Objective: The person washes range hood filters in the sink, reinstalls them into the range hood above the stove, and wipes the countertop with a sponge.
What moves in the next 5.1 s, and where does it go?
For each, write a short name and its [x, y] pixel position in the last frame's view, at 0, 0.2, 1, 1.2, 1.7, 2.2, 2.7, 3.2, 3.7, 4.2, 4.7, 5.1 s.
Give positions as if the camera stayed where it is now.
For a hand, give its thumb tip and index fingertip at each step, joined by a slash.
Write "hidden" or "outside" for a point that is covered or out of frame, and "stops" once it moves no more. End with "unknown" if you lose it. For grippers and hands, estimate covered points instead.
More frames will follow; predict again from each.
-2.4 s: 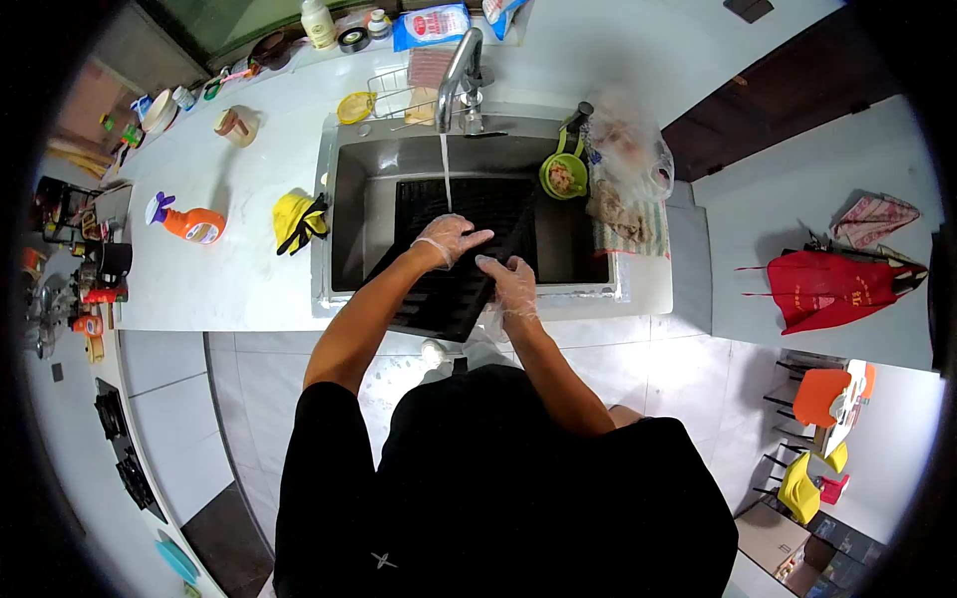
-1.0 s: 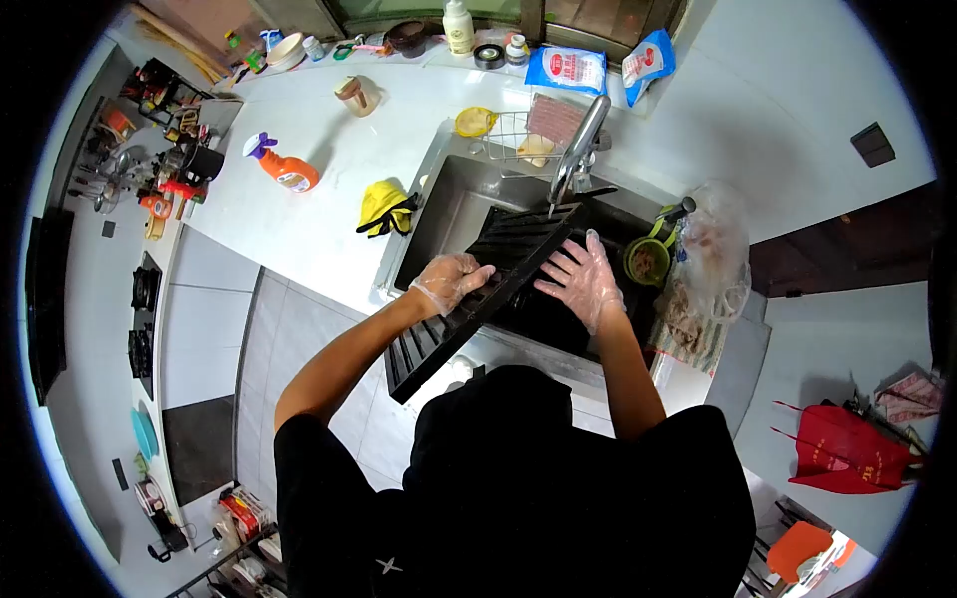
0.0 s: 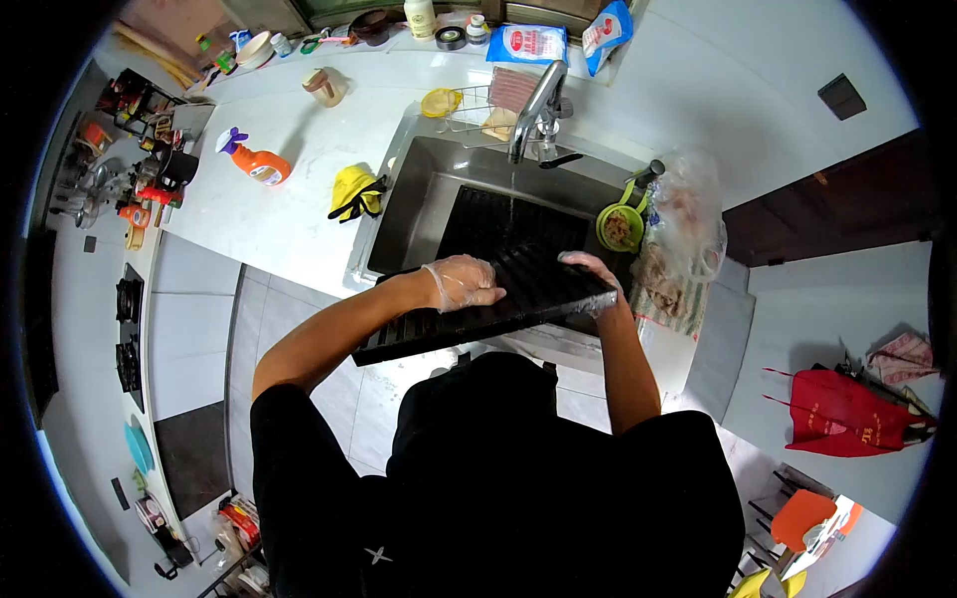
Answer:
black slatted range hood filter: [490, 303] [490, 300] [470, 271] [461, 267] [447, 269] [373, 282] [268, 275] [237, 261] [217, 222] [229, 198] stops
left hand: [501, 297]/[475, 296] [502, 301]/[475, 295] [483, 291]/[458, 279] [483, 274]/[457, 264] [463, 280]/[440, 271] [357, 296]/[342, 292] [236, 282]/[233, 280] [203, 269]/[198, 273] [189, 236]/[187, 237] [213, 207]/[213, 213] [220, 220]/[215, 208] [293, 269]/[293, 254]
right hand: [598, 263]/[569, 254] [591, 267]/[559, 256] [556, 246]/[559, 255] [541, 251]/[550, 268] [529, 246]/[536, 260] [436, 232]/[450, 241] [293, 229]/[313, 234] [262, 232]/[287, 237] [222, 225]/[245, 227] [248, 251]/[263, 254] [280, 275]/[292, 276] [342, 312]/[353, 310]

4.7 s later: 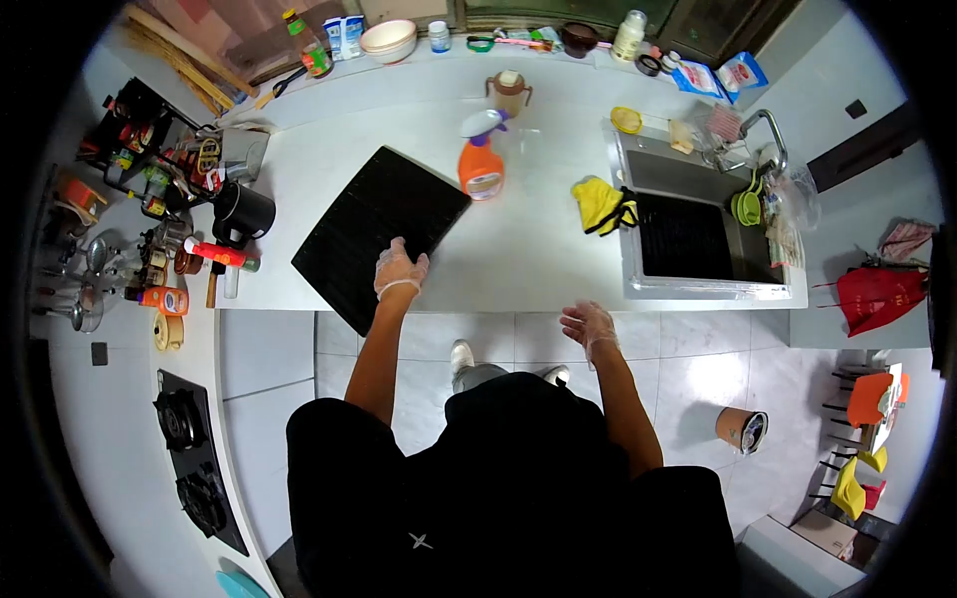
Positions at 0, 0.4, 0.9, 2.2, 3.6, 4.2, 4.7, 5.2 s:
black slatted range hood filter: [682, 238] [682, 238] [682, 238] [677, 249] [695, 217] [684, 207] [670, 218] [719, 242]
left hand: [424, 256]/[401, 241] [597, 289]/[584, 274] [692, 264]/[683, 252] [701, 259]/[698, 263] [664, 207]/[659, 221] [660, 186]/[641, 181] [644, 226]/[633, 208] [703, 200]/[690, 201]
right hand: [582, 301]/[578, 301] [660, 316]/[654, 315] [714, 275]/[707, 276] [746, 192]/[748, 171] [754, 211]/[748, 219] [743, 199]/[736, 204] [727, 221]/[725, 234] [762, 254]/[761, 268]

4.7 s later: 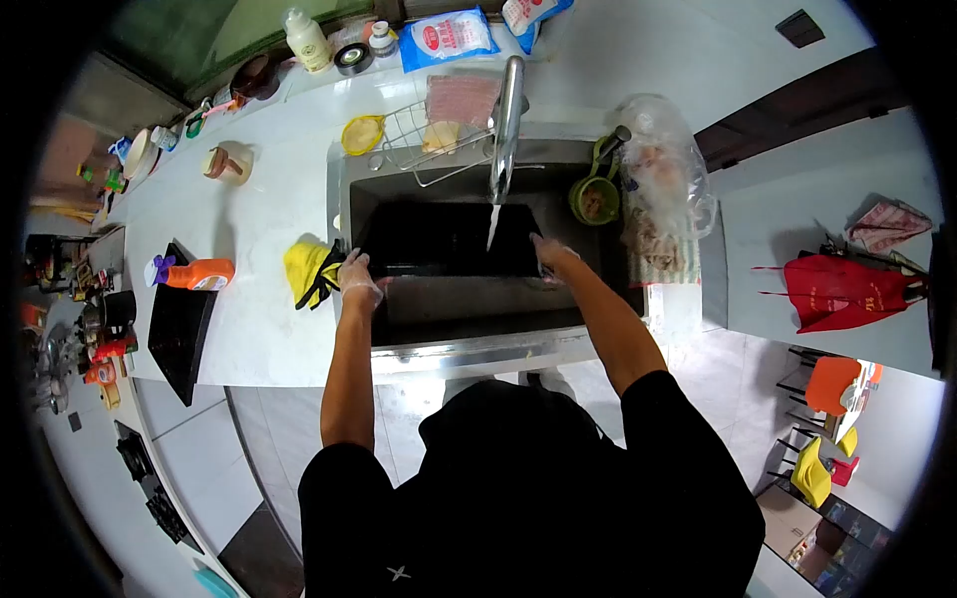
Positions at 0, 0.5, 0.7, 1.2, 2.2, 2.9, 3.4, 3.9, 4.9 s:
black slatted range hood filter: [452, 241] [527, 264] [546, 268] [551, 271] [524, 268] [454, 242] [459, 240] [471, 249] [499, 250]
left hand: [378, 278]/[368, 255] [448, 233]/[445, 230] [465, 232]/[456, 226] [509, 244]/[463, 220] [448, 257]/[449, 253] [418, 277]/[404, 249] [391, 272]/[393, 248] [463, 295]/[435, 254] [501, 267]/[487, 258]
right hand: [531, 238]/[539, 250] [602, 278]/[604, 295] [613, 284]/[614, 301] [616, 286]/[620, 312] [600, 274]/[606, 294] [535, 241]/[544, 256] [528, 220]/[528, 224] [527, 246]/[525, 250] [581, 238]/[573, 246]

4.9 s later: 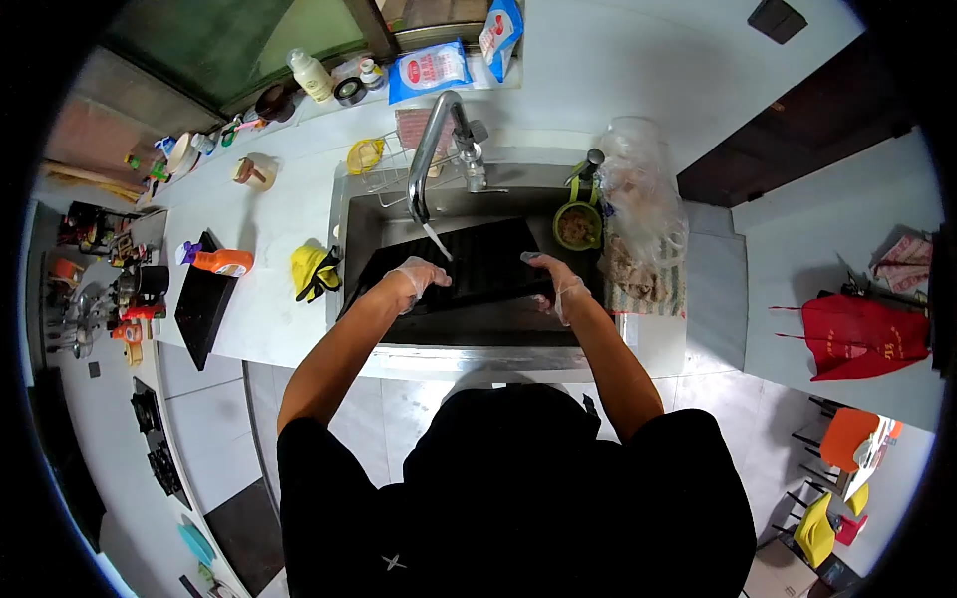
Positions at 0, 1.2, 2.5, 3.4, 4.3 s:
black slatted range hood filter: [452, 266] [410, 276] [396, 282] [395, 279] [401, 292]
left hand: [450, 281]/[446, 272] [393, 277]/[394, 281] [390, 278]/[389, 266] [404, 281]/[392, 267] [446, 287]/[438, 272]
right hand: [532, 259]/[535, 268] [441, 232]/[439, 237] [430, 237]/[429, 243] [458, 236]/[449, 253] [471, 276]/[458, 238]

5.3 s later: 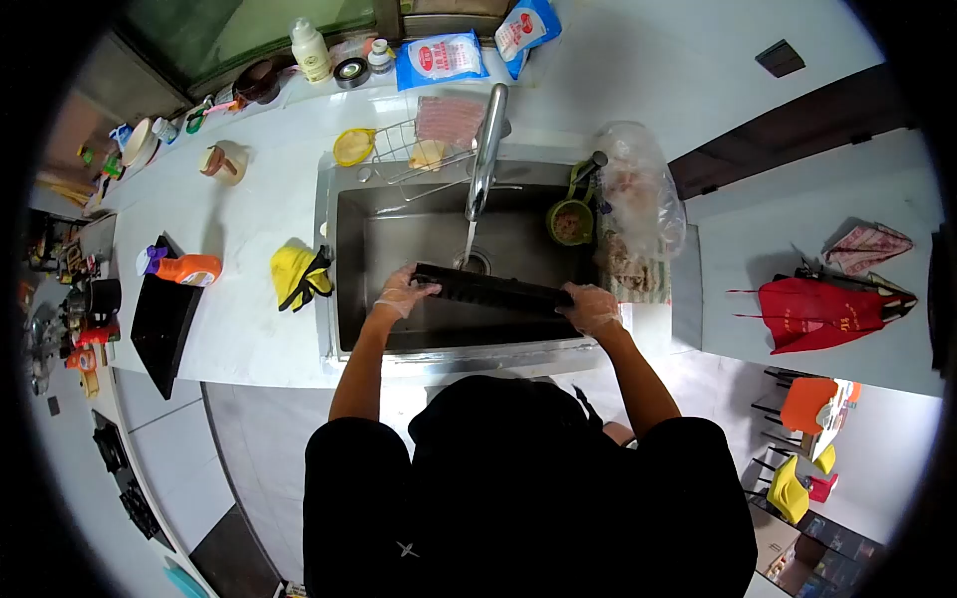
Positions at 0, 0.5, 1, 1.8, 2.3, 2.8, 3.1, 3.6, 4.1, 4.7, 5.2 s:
black slatted range hood filter: [493, 292] [525, 283] [524, 281] [516, 278] [522, 289] [517, 311] [516, 303] [513, 287] [514, 266] [448, 273] [431, 269]
left hand: [434, 289]/[428, 271] [481, 273]/[472, 252] [482, 265]/[481, 241] [420, 247]/[444, 258] [440, 249]/[459, 262] [450, 286]/[450, 292] [452, 286]/[453, 296] [460, 271]/[448, 280] [464, 239]/[464, 245] [379, 269]/[380, 277] [364, 267]/[366, 275]
right hand: [562, 311]/[569, 291] [542, 304]/[556, 272] [492, 275]/[509, 255] [507, 284]/[528, 263] [507, 296]/[528, 278] [467, 320]/[470, 304] [519, 306]/[533, 294] [543, 294]/[552, 295] [532, 278]/[531, 274] [453, 276]/[465, 277] [503, 255]/[515, 265]

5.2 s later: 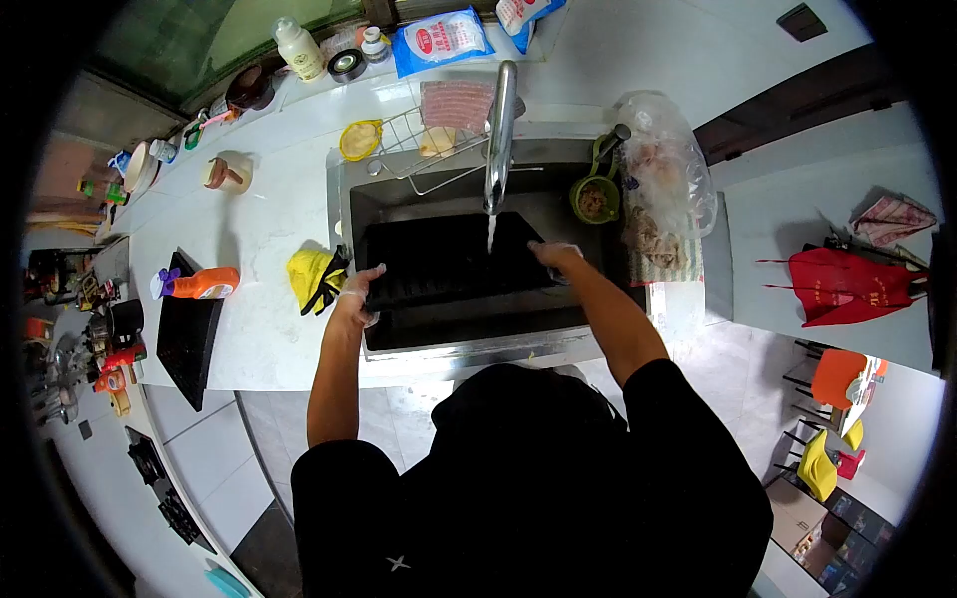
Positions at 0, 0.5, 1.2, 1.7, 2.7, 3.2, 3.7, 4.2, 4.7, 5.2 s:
black slatted range hood filter: [453, 260] [455, 254] [445, 263] [443, 265] [499, 255] [525, 270] [514, 262] [473, 255] [486, 245] [508, 262]
left hand: [383, 265]/[386, 273] [373, 281]/[380, 289] [434, 323]/[421, 281] [423, 311]/[419, 278] [405, 256]/[393, 271] [440, 263]/[442, 273] [412, 245]/[418, 275] [379, 244]/[383, 264] [419, 255]/[388, 242] [441, 273]/[421, 270]
right hand: [528, 240]/[541, 249] [529, 216]/[539, 225] [490, 227]/[490, 242] [491, 204]/[487, 224] [550, 298]/[551, 272] [580, 311]/[582, 285] [587, 311]/[593, 291] [553, 280]/[575, 264] [549, 270]/[567, 255] [588, 258]/[593, 249]

